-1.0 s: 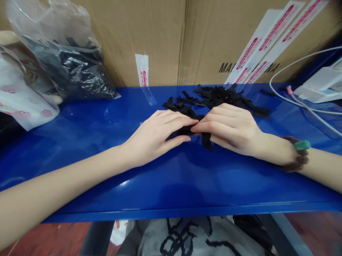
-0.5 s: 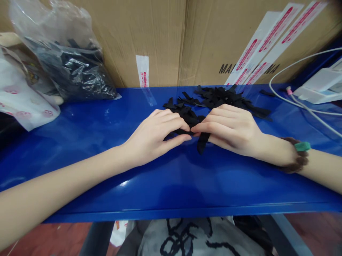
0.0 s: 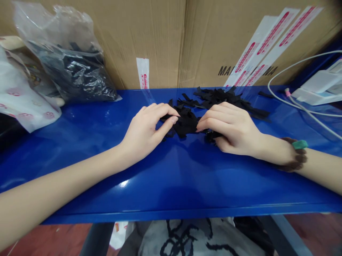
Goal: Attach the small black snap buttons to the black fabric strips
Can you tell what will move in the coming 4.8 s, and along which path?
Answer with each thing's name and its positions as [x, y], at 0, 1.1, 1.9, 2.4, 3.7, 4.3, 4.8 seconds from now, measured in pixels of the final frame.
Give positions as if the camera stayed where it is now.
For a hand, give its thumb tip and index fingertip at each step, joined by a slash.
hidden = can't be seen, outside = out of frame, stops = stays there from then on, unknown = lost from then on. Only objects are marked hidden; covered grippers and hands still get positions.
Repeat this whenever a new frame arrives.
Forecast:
black fabric strip: [209, 135] [209, 131] [206, 125] [206, 125] hidden hidden hidden
left hand: [176, 118]/[176, 120] [172, 118]/[177, 117] [176, 118]/[176, 119] [176, 120]/[176, 121] [167, 115]/[171, 116] [163, 113]/[168, 113] [164, 115]/[171, 113]
right hand: [219, 132]/[199, 133] [196, 136]/[193, 128] [210, 109]/[203, 97] [215, 118]/[204, 120] [207, 126]/[209, 127] [213, 119]/[204, 123] [214, 111]/[213, 116]

